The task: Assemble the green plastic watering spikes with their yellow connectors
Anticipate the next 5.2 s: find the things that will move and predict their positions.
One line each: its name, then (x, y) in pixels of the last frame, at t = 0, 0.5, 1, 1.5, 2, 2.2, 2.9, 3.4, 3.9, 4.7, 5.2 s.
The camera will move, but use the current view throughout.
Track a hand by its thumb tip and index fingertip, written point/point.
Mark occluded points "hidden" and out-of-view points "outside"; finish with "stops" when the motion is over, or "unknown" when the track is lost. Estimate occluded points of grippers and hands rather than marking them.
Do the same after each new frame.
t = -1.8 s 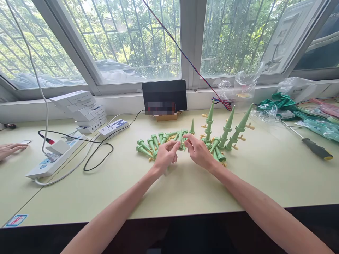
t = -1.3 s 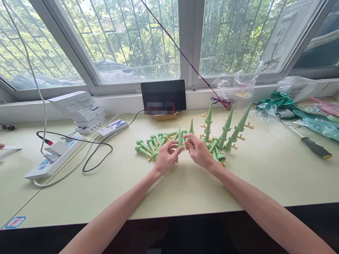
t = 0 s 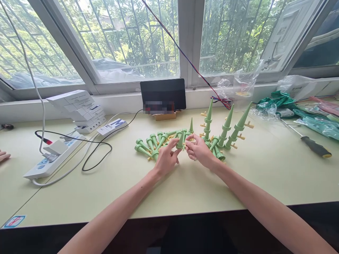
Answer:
left hand: (183, 150)/(182, 144) (185, 147)/(181, 143) (184, 147)/(183, 143) (185, 151)/(182, 143) (185, 152)/(184, 144) (185, 152)/(184, 144) (185, 150)/(185, 147) (187, 150)/(186, 154) (185, 149)/(185, 155) (186, 151)/(186, 151) (188, 151)/(184, 157)

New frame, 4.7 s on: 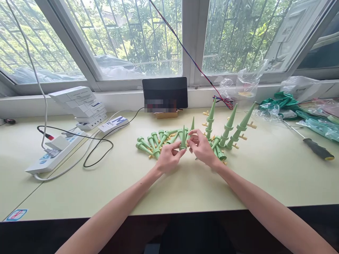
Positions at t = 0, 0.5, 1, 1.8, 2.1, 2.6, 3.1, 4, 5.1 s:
green watering spike with yellow connector: (183, 140) (183, 141) (180, 139) (175, 141) (175, 143) stops
left hand: (187, 150)/(187, 150) (189, 150)/(185, 155) (186, 146)/(186, 146) (186, 149)/(185, 143) (185, 150)/(184, 144) (187, 151)/(182, 147) stops
right hand: (187, 140)/(189, 137) (187, 140)/(189, 138) (187, 138)/(188, 137) (183, 146)/(183, 139) (182, 148)/(182, 143) stops

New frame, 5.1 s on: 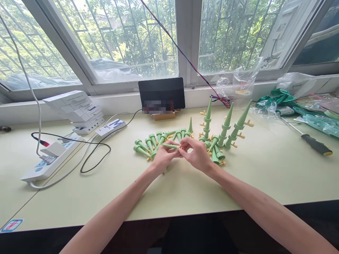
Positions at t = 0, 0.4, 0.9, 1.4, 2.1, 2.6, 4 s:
green watering spike with yellow connector: (172, 147) (172, 147) (172, 147) (174, 145) (180, 159) stops
left hand: (184, 152)/(180, 148) (184, 152)/(180, 148) (185, 152)/(180, 148) (184, 149)/(179, 148) (183, 153)/(173, 164) (180, 147)/(175, 155) (180, 149)/(176, 156)
right hand: (180, 148)/(180, 147) (180, 148)/(180, 147) (180, 148)/(180, 147) (184, 141)/(183, 141) (186, 138)/(185, 142) (187, 138)/(186, 141) (193, 138)/(190, 137)

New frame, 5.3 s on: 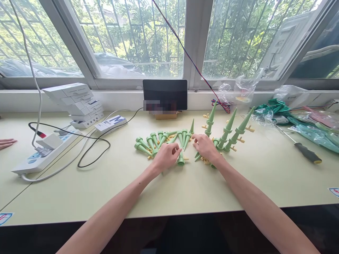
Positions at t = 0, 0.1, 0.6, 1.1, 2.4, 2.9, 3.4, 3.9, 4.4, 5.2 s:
green watering spike with yellow connector: (181, 157) (181, 157) (181, 157) (181, 157) (181, 157) (181, 158) (182, 158) (179, 152) (174, 145) (175, 145)
small yellow connector piece: (193, 140) (193, 140) (184, 144) (182, 145) (187, 140) (187, 139) (187, 139) (188, 139) (189, 139) (187, 142)
left hand: (182, 149)/(178, 156) (182, 149)/(178, 156) (183, 149)/(182, 150) (182, 147)/(183, 152) (184, 151)/(183, 153) (188, 159)/(185, 157) (187, 163)/(185, 157) (183, 154)/(184, 150) (180, 146)/(178, 141) (180, 145)/(179, 141)
right hand: (195, 143)/(191, 140) (194, 142)/(191, 139) (185, 143)/(183, 145) (184, 143)/(182, 147) (188, 140)/(186, 142) (188, 140)/(186, 141) (188, 141)/(185, 142) (189, 139)/(187, 141) (189, 139)/(188, 141) (189, 142)/(187, 145)

